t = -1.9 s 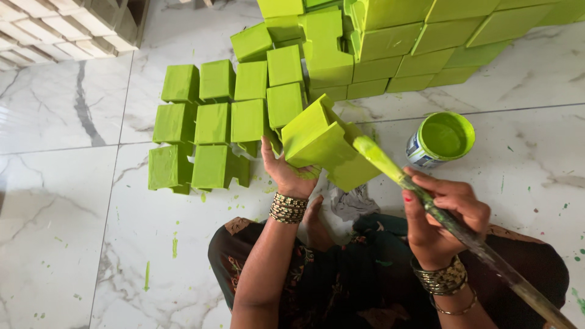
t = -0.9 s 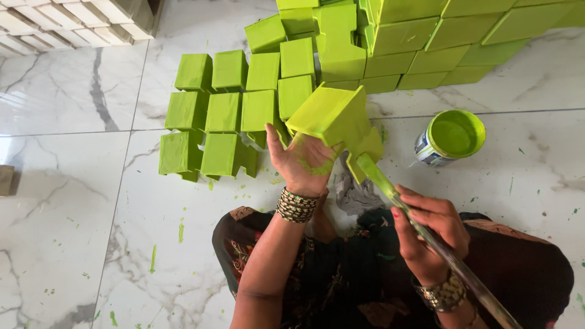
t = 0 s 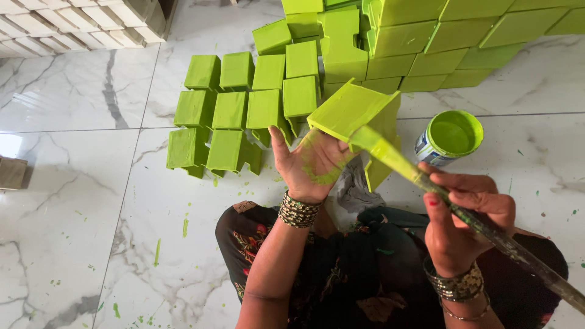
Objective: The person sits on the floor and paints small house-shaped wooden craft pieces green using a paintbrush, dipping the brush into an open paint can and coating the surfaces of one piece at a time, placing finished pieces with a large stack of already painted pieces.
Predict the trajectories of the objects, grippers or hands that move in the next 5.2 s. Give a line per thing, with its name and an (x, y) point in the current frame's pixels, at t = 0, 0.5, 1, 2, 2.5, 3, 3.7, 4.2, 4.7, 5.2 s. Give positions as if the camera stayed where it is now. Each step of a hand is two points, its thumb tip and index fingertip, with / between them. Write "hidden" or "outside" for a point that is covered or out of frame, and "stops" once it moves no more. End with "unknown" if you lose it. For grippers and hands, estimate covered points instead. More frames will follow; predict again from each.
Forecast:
green house-shaped wooden piece: (361, 121) (370, 131) (362, 122) (368, 126) (360, 121) (353, 120) (346, 121) (347, 119) (351, 118) (349, 113)
long paintbrush: (464, 215) (475, 193) (492, 190) (503, 181) (495, 206) (451, 225) (456, 228) (455, 235) (443, 236) (438, 246)
left hand: (266, 129)/(342, 106) (271, 130)/(345, 116) (274, 133)/(346, 113) (291, 150)/(355, 123) (291, 149)/(351, 115) (297, 148)/(352, 115) (281, 142)/(343, 105) (282, 138)/(344, 102) (286, 143)/(345, 101) (287, 148)/(341, 99)
right hand: (438, 190)/(468, 193) (460, 175)/(490, 183) (486, 183)/(519, 191) (496, 178)/(542, 187) (490, 201)/(528, 205) (415, 203)/(458, 208) (426, 212)/(472, 221) (420, 211)/(462, 218) (404, 205)/(436, 209) (398, 215)/(425, 218)

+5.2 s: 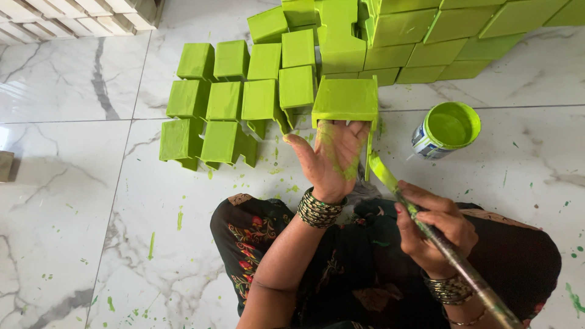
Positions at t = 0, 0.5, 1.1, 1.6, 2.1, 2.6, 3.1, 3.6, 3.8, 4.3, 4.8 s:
green house-shaped wooden piece: (347, 102) (345, 97) (329, 94) (342, 113) (332, 110) (342, 119) (362, 125) (367, 126) (366, 123) (368, 125) (364, 121)
long paintbrush: (437, 238) (432, 237) (479, 229) (503, 98) (519, 106) (530, 113) (485, 79) (435, 85) (448, 82) (458, 90) (472, 83)
left hand: (284, 138)/(340, 88) (285, 136)/(337, 83) (247, 127)/(306, 80) (268, 113)/(324, 94) (266, 115)/(321, 98) (264, 115)/(325, 101) (273, 111)/(344, 99) (284, 108)/(350, 101) (283, 108)/(349, 101) (284, 110)/(346, 101) (281, 110)/(344, 101)
right hand: (396, 206)/(424, 209) (394, 205)/(425, 211) (439, 201)/(472, 206) (466, 108)/(482, 101) (494, 108)/(510, 102) (557, 105)/(555, 106) (496, 78)/(513, 69) (408, 94)/(433, 81) (428, 83)/(456, 68) (424, 96)/(449, 83) (458, 80)/(484, 72)

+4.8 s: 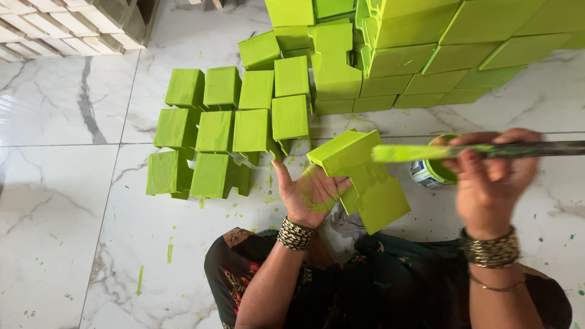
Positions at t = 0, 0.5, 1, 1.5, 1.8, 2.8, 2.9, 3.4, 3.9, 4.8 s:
green house-shaped wooden piece: (361, 172) (359, 171) (343, 165) (348, 172) (346, 175) (338, 167) (336, 169) (352, 183) stops
long paintbrush: (480, 151) (496, 149) (474, 238) (471, 295) outside (481, 318) (514, 301) (498, 248) (488, 237) (514, 251)
left hand: (271, 161)/(339, 148) (268, 162)/(336, 147) (257, 168)/(321, 144) (249, 182)/(324, 152) (251, 185)/(321, 152) (233, 179)/(308, 146) (234, 173)/(311, 144) (249, 173)/(328, 156) (258, 169)/(333, 156) (253, 169)/(327, 156)
right hand: (465, 146)/(494, 139) (469, 146)/(502, 143) (429, 225)/(462, 217) (418, 259)/(451, 261) (445, 290)/(487, 301) (449, 281)/(482, 291) (478, 280)/(521, 291) (459, 232)/(497, 228) (451, 223)/(487, 221) (498, 242)/(536, 244)

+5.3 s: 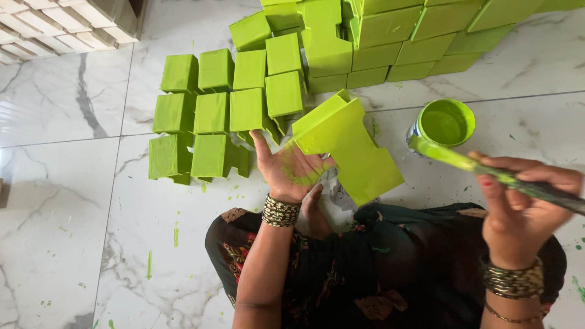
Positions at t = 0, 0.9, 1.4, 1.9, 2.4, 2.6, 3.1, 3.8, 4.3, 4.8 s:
green house-shaped wooden piece: (346, 142) (349, 140) (342, 135) (329, 118) (318, 121) (315, 117) (325, 127) (333, 138) (331, 141) (325, 132)
long paintbrush: (503, 177) (471, 217) (506, 194) (488, 258) (416, 256) (415, 257) (486, 244) (496, 234) (500, 195) (500, 222)
left hand: (249, 133)/(320, 116) (250, 131)/(321, 111) (243, 133)/(317, 109) (238, 136)/(301, 99) (248, 168)/(296, 107) (239, 166)/(292, 104) (214, 148)/(287, 107) (224, 145)/(295, 112) (228, 140)/(299, 115) (228, 138)/(294, 114)
right hand: (487, 172)/(525, 175) (429, 214)/(456, 201) (500, 194)/(534, 200) (449, 228)/(478, 235) (378, 221)/(402, 226) (384, 226)/(404, 233) (455, 238)/(482, 228) (469, 233)/(498, 228) (497, 195)/(517, 198) (488, 212)/(505, 220)

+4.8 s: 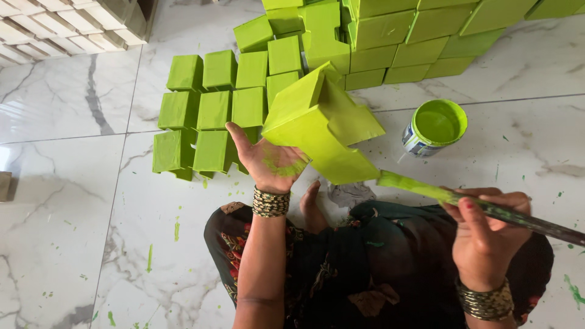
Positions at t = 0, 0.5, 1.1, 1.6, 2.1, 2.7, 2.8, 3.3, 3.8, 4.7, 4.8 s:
green house-shaped wooden piece: (318, 123) (319, 127) (319, 140) (321, 137) (318, 137) (319, 138) (319, 138) (321, 143) (325, 144) stops
long paintbrush: (480, 207) (468, 204) (442, 156) (430, 152) (438, 172) (389, 179) (387, 177) (397, 184) (510, 100) (481, 95) (489, 94)
left hand: (227, 128)/(290, 106) (232, 129)/(289, 109) (244, 125)/(307, 114) (249, 123)/(309, 114) (247, 123)/(307, 113) (247, 126)/(304, 115) (248, 128)/(304, 116) (251, 129)/(307, 120) (259, 129)/(310, 123) (262, 132)/(313, 128) (262, 132)/(312, 128)
right hand: (468, 197)/(484, 205) (449, 197)/(467, 201) (425, 156)/(457, 141) (409, 147)/(444, 142) (418, 177)/(451, 162) (373, 176)/(396, 178) (369, 168)/(389, 171) (370, 166)/(394, 167) (480, 103)/(498, 97) (456, 105)/(462, 100) (461, 106)/(468, 100)

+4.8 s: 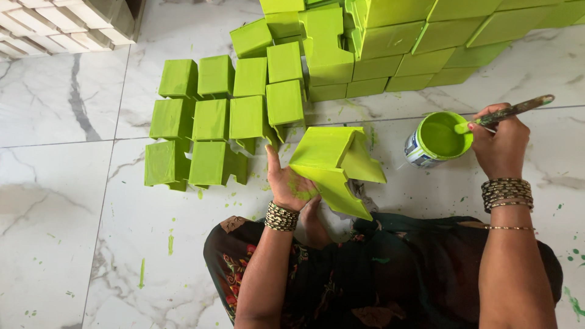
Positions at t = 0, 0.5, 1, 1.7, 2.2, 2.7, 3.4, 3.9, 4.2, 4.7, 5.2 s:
green house-shaped wooden piece: (334, 164) (336, 163) (339, 164) (336, 163) (332, 164) (333, 165) (334, 164) (332, 163) (328, 162) (321, 159) (313, 159)
long paintbrush: (503, 113) (525, 130) (434, 219) (429, 221) (431, 228) (450, 220) (445, 223) (464, 214) (462, 218) (461, 237) (480, 217)
left hand: (265, 148)/(318, 144) (264, 149)/(317, 141) (267, 151)/(321, 140) (264, 151)/(319, 140) (264, 150)/(320, 142) (264, 150)/(322, 143) (265, 149)/(322, 142) (262, 149)/(318, 141) (258, 150)/(315, 139) (250, 153)/(308, 138) (244, 154)/(299, 144)
right hand: (473, 124)/(481, 119) (517, 132)/(543, 130) (407, 205)/(440, 207) (398, 202)/(428, 207) (411, 219)/(436, 218) (428, 215)/(460, 211) (419, 218)/(456, 217) (445, 204)/(483, 206) (437, 207)/(471, 209) (435, 214)/(460, 220) (458, 206)/(487, 210)

